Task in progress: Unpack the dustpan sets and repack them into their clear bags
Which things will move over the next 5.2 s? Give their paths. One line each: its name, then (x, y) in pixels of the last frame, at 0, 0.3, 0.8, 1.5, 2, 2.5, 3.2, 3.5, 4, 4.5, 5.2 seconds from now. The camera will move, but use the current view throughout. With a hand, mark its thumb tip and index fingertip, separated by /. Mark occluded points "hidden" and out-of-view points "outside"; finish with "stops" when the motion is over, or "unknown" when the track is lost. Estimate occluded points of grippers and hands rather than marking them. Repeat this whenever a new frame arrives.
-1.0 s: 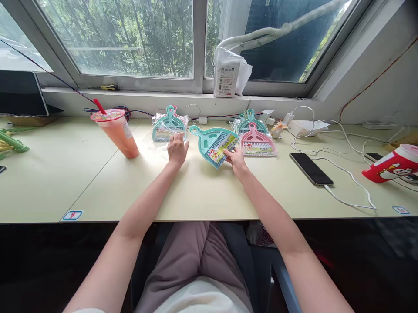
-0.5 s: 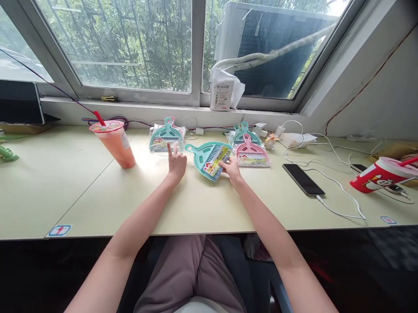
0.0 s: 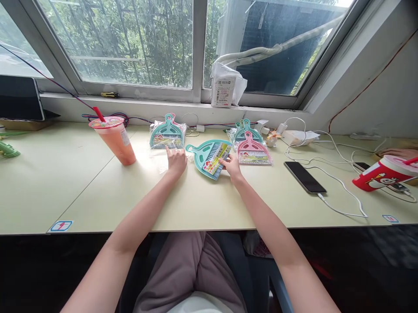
teal dustpan and brush set with label: (211, 157) (214, 154) (213, 158) (213, 155) (210, 157) (215, 153) (215, 148) (215, 147) (214, 148) (220, 147) (222, 148)
clear plastic bag: (166, 158) (168, 159) (165, 159) (168, 141) (172, 137) (179, 137) (194, 132) (206, 139) (209, 143) (216, 149) (219, 164)
left hand: (186, 156)/(185, 155) (193, 162)/(200, 161) (181, 158)/(184, 150) (179, 151)/(185, 142) (183, 150)/(188, 141) (182, 150)/(187, 147) (187, 139)/(177, 133) (205, 155)/(206, 150) (211, 158)/(203, 150) (218, 166)/(214, 155) (220, 165)/(222, 164)
right hand: (218, 159)/(220, 156) (220, 156)/(224, 154) (220, 160)/(222, 156) (218, 157)/(223, 155) (215, 159)/(218, 156) (220, 156)/(223, 154) (219, 155)/(222, 153) (218, 156)/(220, 154) (219, 157)/(221, 153) (227, 154)/(228, 151) (227, 154)/(229, 153)

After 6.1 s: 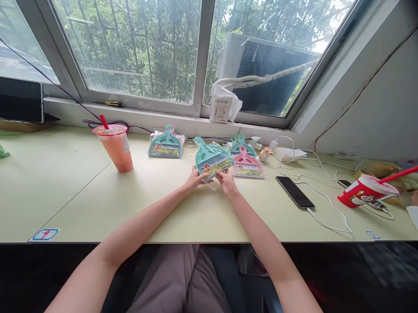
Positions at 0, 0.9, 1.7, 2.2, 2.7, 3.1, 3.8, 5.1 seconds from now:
clear plastic bag: (212, 174) (213, 172) (212, 167) (209, 168) (214, 164) (210, 161) (207, 161) (212, 153)
left hand: (211, 172)/(204, 166) (206, 172)/(201, 164) (196, 173)/(196, 170) (198, 174)/(199, 169) (204, 172)/(195, 155) (198, 166)/(195, 161) (202, 168)/(192, 162) (202, 155)/(199, 155)
right hand: (215, 169)/(219, 165) (215, 166)/(215, 166) (218, 166)/(216, 167) (217, 169)/(219, 165) (222, 168)/(225, 164) (222, 166)/(224, 164) (212, 168)/(220, 164) (211, 172)/(206, 166)

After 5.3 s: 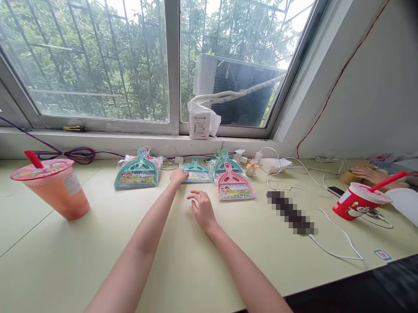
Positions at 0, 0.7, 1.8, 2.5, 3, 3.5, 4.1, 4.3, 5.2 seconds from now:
teal dustpan: (138, 171) (138, 171) (134, 181) (175, 193) (163, 188) (172, 186) (175, 189) (176, 189) (180, 192)
teal hand brush with blue bristles: (138, 172) (138, 172) (134, 182) (175, 195) (164, 190) (173, 188) (175, 191) (176, 191) (180, 193)
colorful paper label: (137, 179) (137, 179) (135, 189) (176, 206) (168, 198) (178, 198) (181, 200) stops
clear plastic bag: (138, 174) (138, 174) (133, 185) (174, 203) (163, 200) (172, 200) (174, 206) stops
right hand: (195, 201)/(186, 200) (193, 204)/(184, 204) (192, 206)/(184, 208) (182, 215)/(175, 212) (179, 215)/(179, 219) (188, 197)/(190, 197) (188, 199)/(193, 194) (190, 198)/(196, 193) (189, 196)/(197, 189)

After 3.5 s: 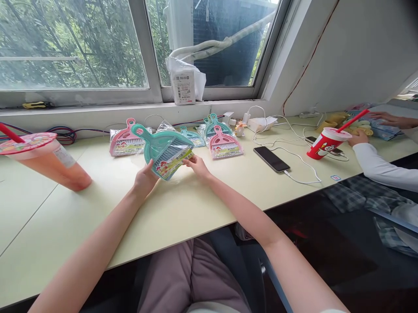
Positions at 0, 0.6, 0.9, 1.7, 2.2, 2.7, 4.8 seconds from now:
teal dustpan: (165, 150) (168, 152) (169, 153) (173, 154) (171, 164) (171, 165) (140, 152)
teal hand brush with blue bristles: (166, 152) (168, 154) (170, 153) (174, 154) (173, 163) (172, 164) (140, 150)
colorful paper label: (173, 161) (176, 162) (178, 161) (178, 161) (179, 167) (179, 169) (200, 168)
clear plastic bag: (167, 157) (169, 160) (169, 159) (169, 156) (138, 153) (121, 161) (121, 161)
left hand: (153, 158)/(161, 153) (148, 157)/(152, 158) (152, 156)/(160, 155) (153, 156)/(158, 165) (144, 154)/(137, 146) (150, 161)/(150, 162) (138, 161)/(138, 164)
right hand: (182, 159)/(184, 159) (181, 159)/(186, 155) (183, 159)/(188, 154) (183, 156)/(189, 150) (183, 164)/(183, 155) (184, 165)/(183, 156) (203, 164)/(201, 152)

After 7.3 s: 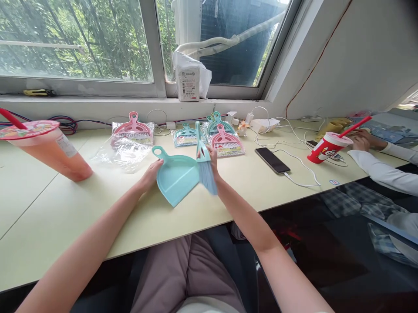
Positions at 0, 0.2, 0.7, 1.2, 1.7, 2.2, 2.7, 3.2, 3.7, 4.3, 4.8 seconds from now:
teal dustpan: (176, 177) (169, 178) (158, 180) (159, 177) (164, 180) (178, 185) (177, 187) (177, 184) (162, 159) (160, 159) (175, 169)
teal hand brush with blue bristles: (204, 163) (203, 163) (200, 175) (202, 177) (186, 177) (178, 183) (177, 185) (177, 182) (162, 159) (160, 159) (175, 168)
colorful paper label: hidden hidden hidden hidden hidden hidden (202, 165) (200, 169) (199, 172) (189, 172) (178, 171)
left hand: (166, 157)/(168, 165) (160, 159)/(159, 167) (155, 161)/(153, 165) (151, 159)/(150, 162) (166, 161)/(170, 163) (174, 170)/(177, 166) (176, 170)/(174, 171) (174, 169)/(174, 168) (155, 155)/(155, 155) (152, 155)/(152, 155) (168, 164)/(168, 163)
right hand: (201, 144)/(194, 154) (205, 144)/(203, 152) (202, 158)/(202, 159) (201, 161)/(201, 162) (189, 158)/(187, 156) (182, 168)/(184, 166) (176, 167)/(183, 175) (180, 161)/(181, 168) (202, 166)/(194, 160) (187, 166)/(185, 167) (181, 159)/(185, 162)

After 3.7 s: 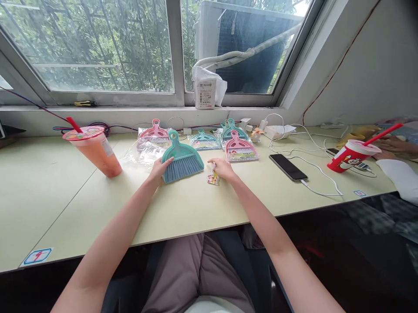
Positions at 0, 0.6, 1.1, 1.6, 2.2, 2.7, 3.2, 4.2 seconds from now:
teal dustpan: (181, 161) (179, 160) (192, 170) (191, 171) (191, 171) (189, 165) (189, 164) (188, 161)
teal hand brush with blue bristles: (181, 161) (179, 160) (192, 170) (191, 170) (191, 170) (189, 165) (189, 164) (188, 161)
colorful paper label: (214, 175) (205, 174) (197, 171) (190, 177) (189, 176) (188, 172) stops
left hand: (176, 157)/(174, 157) (173, 157)/(171, 157) (186, 166)/(185, 165) (187, 167)/(186, 167) (188, 165)/(189, 167) (186, 167)/(185, 160) (186, 169)/(185, 158) (185, 164)/(184, 157)
right hand: (216, 169)/(209, 163) (203, 168)/(201, 169) (199, 161)/(202, 164) (192, 166)/(198, 169) (194, 165)/(197, 170) (200, 162)/(201, 157) (203, 171)/(203, 156) (200, 170)/(203, 158)

